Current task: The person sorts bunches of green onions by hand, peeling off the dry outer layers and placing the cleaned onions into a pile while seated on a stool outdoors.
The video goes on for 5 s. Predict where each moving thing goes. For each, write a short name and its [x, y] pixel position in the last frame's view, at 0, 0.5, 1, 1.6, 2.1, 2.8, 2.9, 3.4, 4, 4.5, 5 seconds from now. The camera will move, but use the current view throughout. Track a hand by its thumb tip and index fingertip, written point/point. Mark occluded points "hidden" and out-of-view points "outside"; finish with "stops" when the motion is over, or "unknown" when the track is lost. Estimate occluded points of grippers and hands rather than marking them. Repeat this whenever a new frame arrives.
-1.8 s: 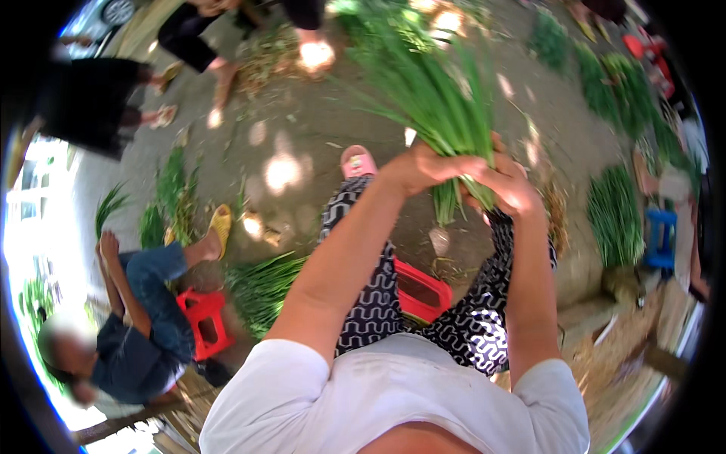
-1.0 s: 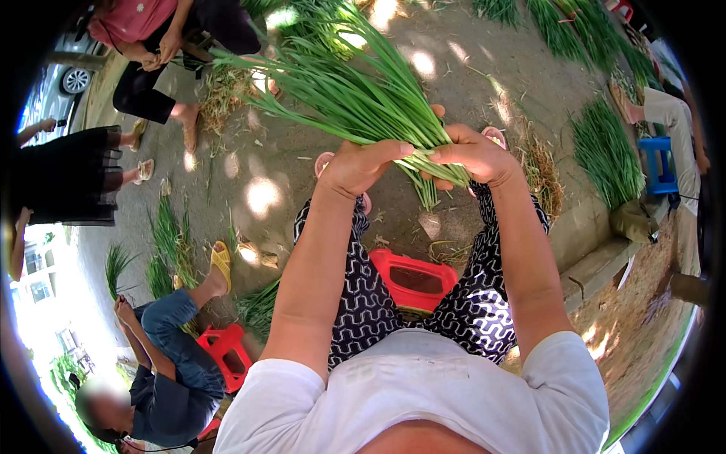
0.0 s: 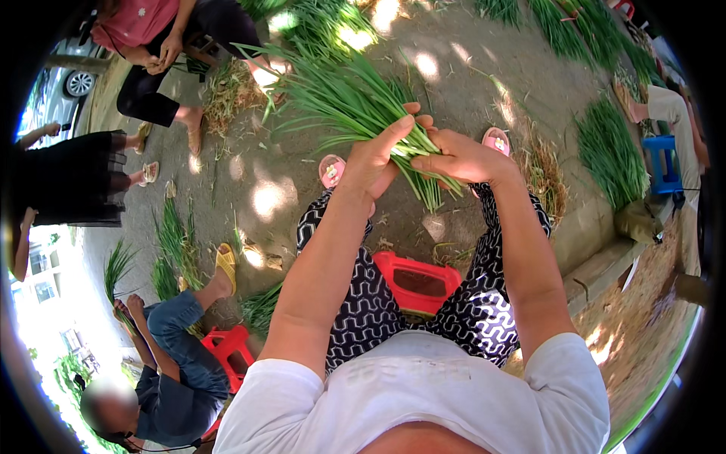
bunch of green onions: [363, 108] [335, 110] [328, 112] [325, 119] [332, 108] [332, 111] [332, 110] [321, 134] [241, 234] [199, 309] [234, 267]
left hand: [408, 121]/[417, 107] [385, 108]/[388, 99] [384, 102]/[382, 94] [351, 98]/[351, 92] [378, 102]/[377, 91] [373, 99]/[374, 90] [369, 99]/[371, 90] [363, 126]/[366, 116] [332, 235]/[320, 206] [291, 323]/[272, 279] [289, 273]/[276, 235]
right hand: [417, 163]/[427, 169] [439, 133]/[436, 145] [410, 133]/[408, 120] [410, 171]/[411, 164] [432, 127]/[427, 118] [434, 121]/[430, 109] [458, 113]/[457, 101] [431, 176]/[452, 181] [435, 269]/[433, 230] [412, 324]/[412, 303] [379, 301]/[379, 284]

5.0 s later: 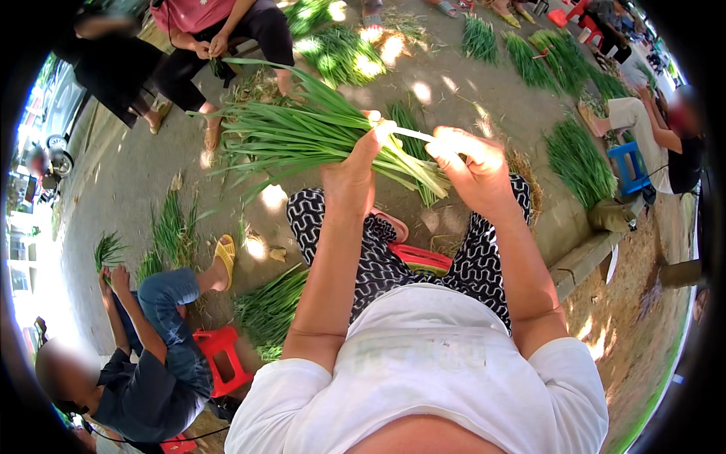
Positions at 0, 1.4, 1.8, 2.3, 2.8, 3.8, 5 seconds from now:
bunch of green onions: [323, 134] [334, 143] [343, 149] [344, 130] [341, 121] [330, 120] [337, 123]
left hand: [376, 129]/[365, 113] [405, 129]/[386, 109] [426, 132]/[421, 121] [406, 125]/[395, 112] [418, 125]/[411, 118] [417, 131]/[408, 129] [415, 132]/[404, 125]
right hand: [434, 153]/[436, 136] [472, 134]/[468, 111] [476, 151]/[476, 120] [546, 153]/[549, 135] [463, 169]/[461, 127] [451, 166]/[442, 130] [461, 163]/[455, 126]

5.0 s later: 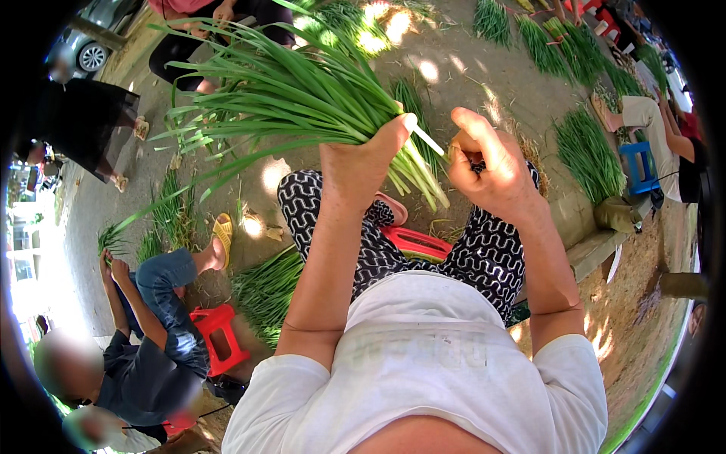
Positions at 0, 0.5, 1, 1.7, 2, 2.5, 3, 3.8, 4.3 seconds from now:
left hand: [408, 119]/[396, 110] [394, 115]/[379, 99] [380, 109]/[374, 93] [395, 132]/[385, 107] [396, 132]/[386, 106] [404, 139]/[395, 116] [413, 131]/[409, 120] [423, 139]/[416, 125] [428, 142]/[417, 124]
right hand: [460, 154]/[454, 113] [514, 142]/[517, 112] [555, 202]/[554, 189] [452, 166]/[436, 123] [448, 170]/[423, 129] [455, 161]/[445, 119] [449, 162]/[433, 120] [464, 155]/[459, 112] [445, 156]/[437, 120]

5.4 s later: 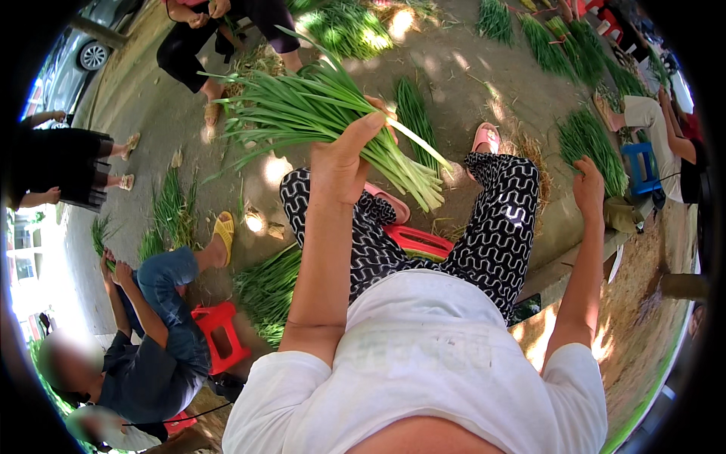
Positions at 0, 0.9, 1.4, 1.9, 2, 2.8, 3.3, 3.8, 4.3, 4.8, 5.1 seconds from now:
bunch of green onions: [327, 118] [330, 112] [325, 116] [326, 115] [326, 116] [323, 114] [302, 116] [314, 110] [319, 114] [297, 128] [266, 146]
single green onion: hidden hidden hidden hidden hidden hidden hidden [352, 87] [377, 100] [452, 73] [499, 83]
left hand: [382, 117]/[376, 103] [409, 131]/[401, 116] [402, 129]/[388, 109] [404, 126]/[392, 110] [395, 121]/[383, 108] [383, 118]/[374, 105] [359, 110]/[345, 99] [382, 114]/[371, 103] [369, 111]/[362, 103] [338, 120]/[332, 115] [294, 121]/[292, 119]
right hand: [580, 168]/[583, 159] [427, 137]/[416, 130] [444, 130]/[432, 113] [430, 136]/[425, 121] [435, 132]/[431, 117] [424, 124]/[410, 142] [447, 115]/[444, 116] [405, 124]/[414, 144] [419, 142]/[411, 140] [468, 105]/[455, 114] [493, 118]/[482, 112]

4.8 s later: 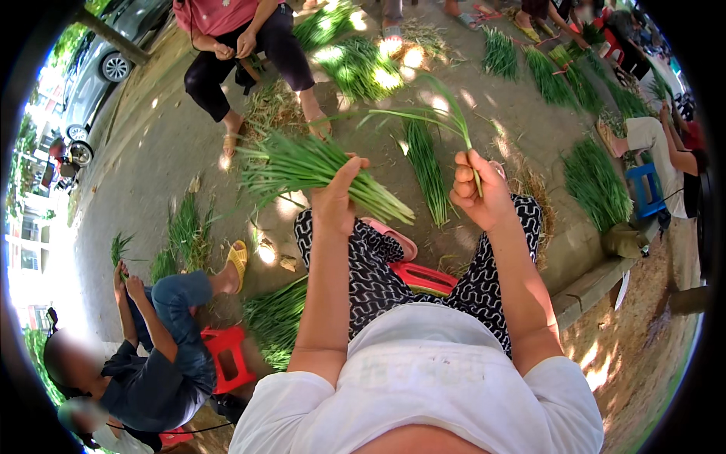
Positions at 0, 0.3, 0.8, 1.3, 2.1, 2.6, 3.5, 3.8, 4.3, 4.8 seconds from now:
bunch of green onions: [318, 168] [289, 182] [320, 165] [323, 155] [331, 160] [326, 167] [329, 157] [329, 159] [323, 155] [318, 161]
single green onion: [459, 120] [502, 129] [407, 138] [381, 144] [376, 161] [455, 110] [398, 147] [388, 146] [384, 158] [406, 133]
left hand: [355, 163]/[350, 158] [316, 161]/[313, 159] [370, 167]/[363, 158] [384, 169]/[374, 157] [382, 171]/[371, 160] [370, 161]/[359, 152] [376, 161]/[369, 153] [383, 166]/[374, 156] [385, 171]/[377, 161] [374, 159]/[364, 150]
right hand: [474, 151]/[462, 159] [496, 163]/[486, 157] [397, 199]/[392, 189] [402, 196]/[398, 191] [407, 195]/[403, 183] [448, 148]/[449, 151] [405, 191]/[397, 184] [407, 193]/[397, 184] [411, 197]/[413, 191] [429, 182]/[428, 180]

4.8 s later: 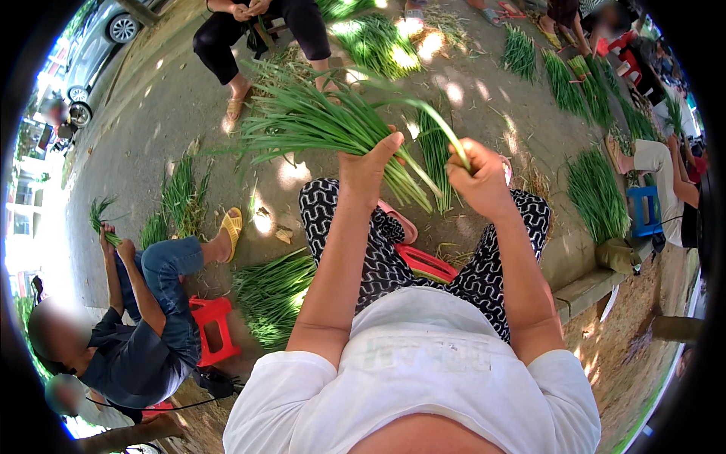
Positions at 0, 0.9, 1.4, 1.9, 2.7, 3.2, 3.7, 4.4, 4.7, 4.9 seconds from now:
bunch of green onions: [338, 129] [346, 128] [346, 126] [337, 130] [345, 136] [356, 138] [348, 141] [357, 137] stops
single green onion: [433, 113] [397, 136] [395, 136] [393, 126] [391, 135] [421, 128] [403, 132] [420, 123] [435, 125] [450, 119]
left hand: [398, 135]/[387, 124] [400, 148]/[392, 138] [401, 153]/[393, 140] [391, 145]/[385, 137] [388, 147]/[381, 139] [395, 153]/[392, 134] [393, 155]/[386, 147] [401, 148]/[391, 142] [408, 145]/[401, 140] [410, 144]/[407, 138]
right hand: [450, 166]/[451, 165] [420, 179]/[414, 176] [423, 180]/[421, 169] [426, 177]/[421, 166] [407, 186]/[403, 176] [422, 175]/[409, 175] [407, 178]/[398, 178] [417, 173]/[411, 169] [432, 170]/[421, 164] [442, 167]/[433, 161]

